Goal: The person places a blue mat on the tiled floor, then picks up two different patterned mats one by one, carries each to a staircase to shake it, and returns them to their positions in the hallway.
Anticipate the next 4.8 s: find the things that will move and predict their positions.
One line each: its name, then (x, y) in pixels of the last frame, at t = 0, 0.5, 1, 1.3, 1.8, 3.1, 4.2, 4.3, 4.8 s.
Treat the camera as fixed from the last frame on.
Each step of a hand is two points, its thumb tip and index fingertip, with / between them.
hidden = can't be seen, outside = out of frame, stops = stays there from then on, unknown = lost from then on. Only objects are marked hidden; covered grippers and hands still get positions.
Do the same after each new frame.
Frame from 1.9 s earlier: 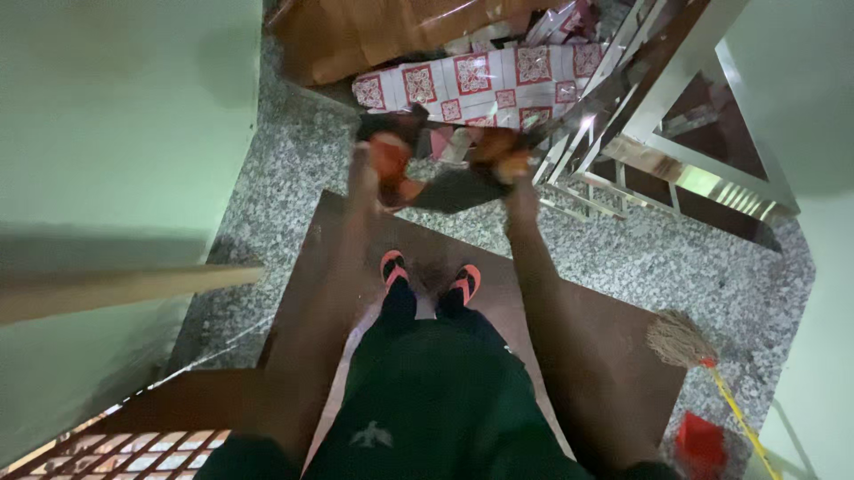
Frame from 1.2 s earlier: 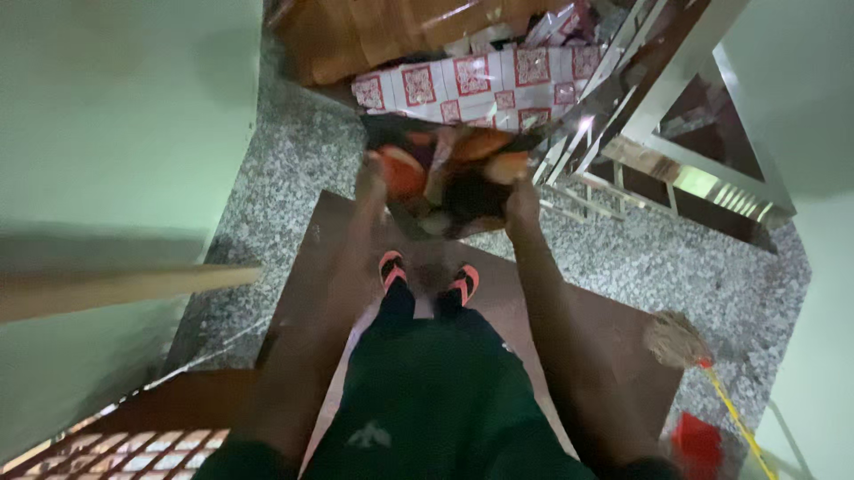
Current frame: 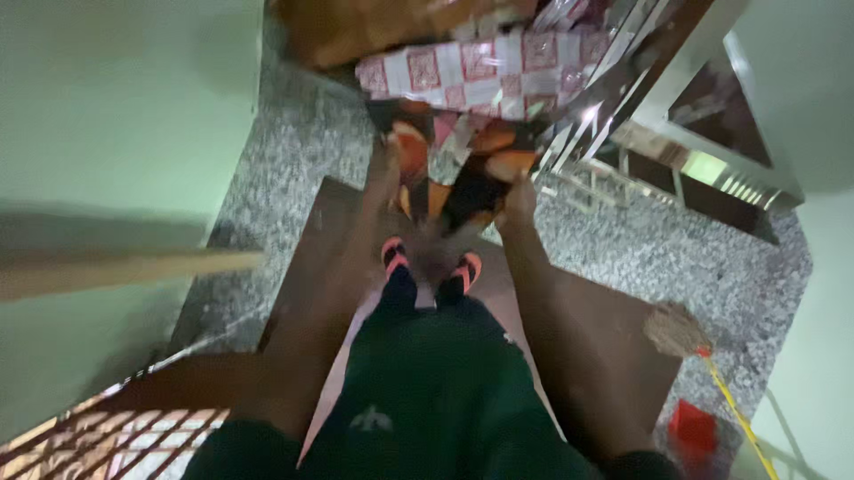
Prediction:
pebble-patterned mat with dark backing: (451, 184) (434, 198) (457, 211) (452, 187) (465, 167) (449, 189) (438, 157) (448, 168) (433, 178)
left hand: (425, 162)/(427, 161) (434, 174)/(447, 174) (475, 150)/(448, 112) (432, 137)/(428, 123) (433, 158)/(430, 153) (416, 174)/(406, 155) (429, 190)/(411, 169) (432, 176)/(416, 152) (407, 174)/(382, 159)
right hand: (506, 171)/(481, 164) (462, 175)/(452, 173) (448, 209)/(447, 202) (478, 164)/(483, 149) (465, 153)/(476, 146) (492, 124)/(513, 112) (469, 176)/(485, 158) (475, 169)/(497, 134) (490, 150)/(493, 156)

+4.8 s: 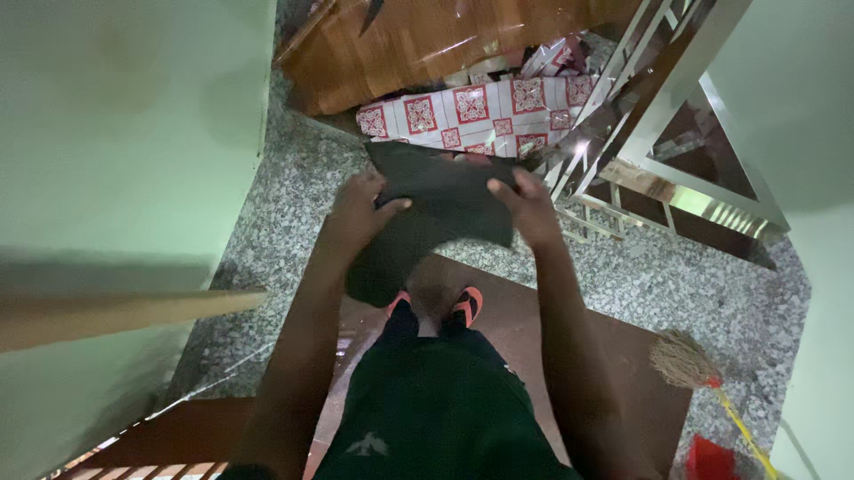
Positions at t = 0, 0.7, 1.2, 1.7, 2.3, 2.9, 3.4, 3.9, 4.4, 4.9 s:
pebble-patterned mat with dark backing: (435, 211) (457, 172) (475, 266) (422, 377) outside outside outside outside outside outside
left hand: (411, 207)/(387, 194) (417, 200)/(406, 180) (390, 257)/(381, 251) (400, 372)/(407, 364) outside outside outside outside outside outside
right hand: (489, 184)/(491, 189) (515, 167)/(534, 181) (477, 220)/(493, 222) (454, 342)/(470, 334) outside outside outside outside outside outside

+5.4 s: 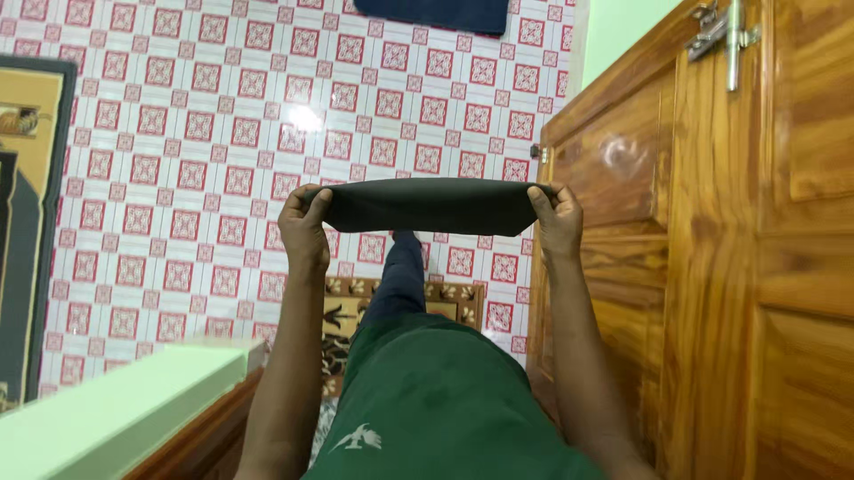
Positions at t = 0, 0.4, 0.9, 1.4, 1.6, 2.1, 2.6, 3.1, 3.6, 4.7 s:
pebble-patterned mat with dark backing: (430, 207) (428, 73) outside outside outside outside outside outside outside outside
left hand: (328, 194)/(321, 189) (322, 38)/(322, 36) outside outside outside outside outside outside outside outside
right hand: (533, 190)/(538, 186) (514, 19)/(520, 25) outside outside outside outside outside outside outside outside

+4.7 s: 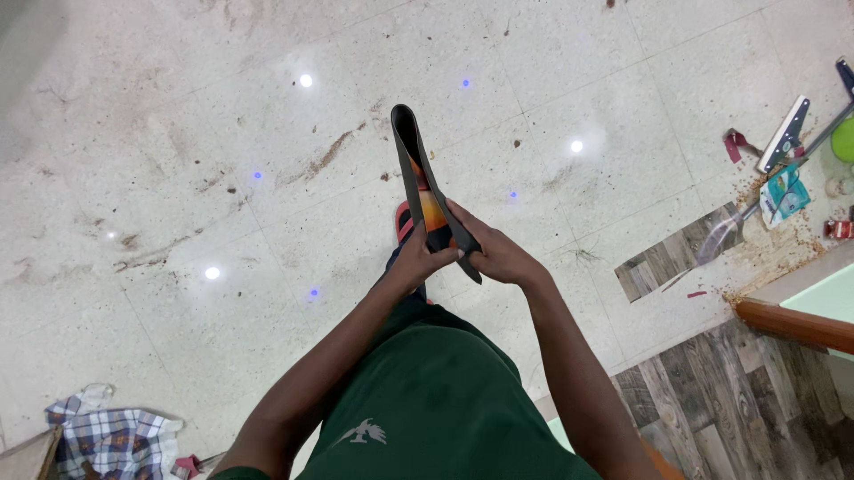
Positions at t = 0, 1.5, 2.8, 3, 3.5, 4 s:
pebble-patterned mat with dark backing: (424, 187) outside outside outside outside outside
left hand: (459, 256)/(449, 225) outside outside outside outside outside
right hand: (473, 256)/(451, 198) outside outside outside outside outside

